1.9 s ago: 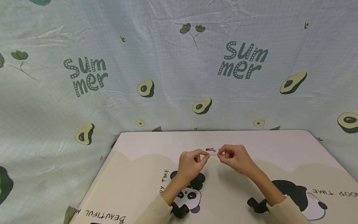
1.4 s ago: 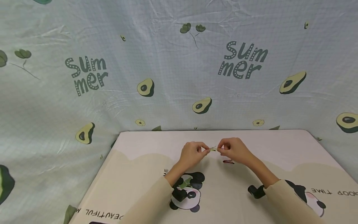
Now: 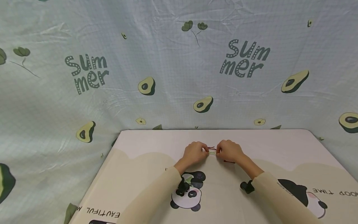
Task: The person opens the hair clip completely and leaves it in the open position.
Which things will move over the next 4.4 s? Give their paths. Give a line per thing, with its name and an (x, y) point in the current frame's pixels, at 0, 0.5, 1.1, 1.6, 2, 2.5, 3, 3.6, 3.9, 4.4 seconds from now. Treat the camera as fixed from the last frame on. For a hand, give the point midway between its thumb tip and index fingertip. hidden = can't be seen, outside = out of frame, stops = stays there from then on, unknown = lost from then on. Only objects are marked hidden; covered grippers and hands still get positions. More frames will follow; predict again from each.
pink snap hair clip: hidden hidden hidden (191, 156) (191, 156) (190, 156) (190, 156) (191, 156) (195, 155) (204, 158)
left hand: (206, 152) (206, 152) (205, 151) (195, 144) (185, 151) (184, 155) (185, 155) (185, 155) (190, 154) (198, 157)
right hand: (216, 155) (216, 155) (216, 152) (208, 148) (195, 153) (192, 156) (193, 157) (194, 157) (197, 155) (207, 159)

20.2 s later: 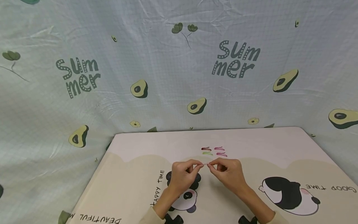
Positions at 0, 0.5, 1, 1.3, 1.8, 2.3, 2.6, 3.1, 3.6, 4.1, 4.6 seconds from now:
pink snap hair clip: (205, 164) (205, 164) (205, 164) (205, 164) (207, 161) (208, 160) (210, 157) (211, 157) (210, 160) (209, 160) hidden
left hand: (200, 166) (201, 165) (200, 165) (200, 164) (200, 163) (201, 163) (203, 159) (205, 157) (203, 160) (203, 161) unknown
right hand: (207, 166) (207, 166) (206, 167) (206, 167) (209, 164) (211, 163) (214, 160) (214, 159) (213, 163) (213, 162) unknown

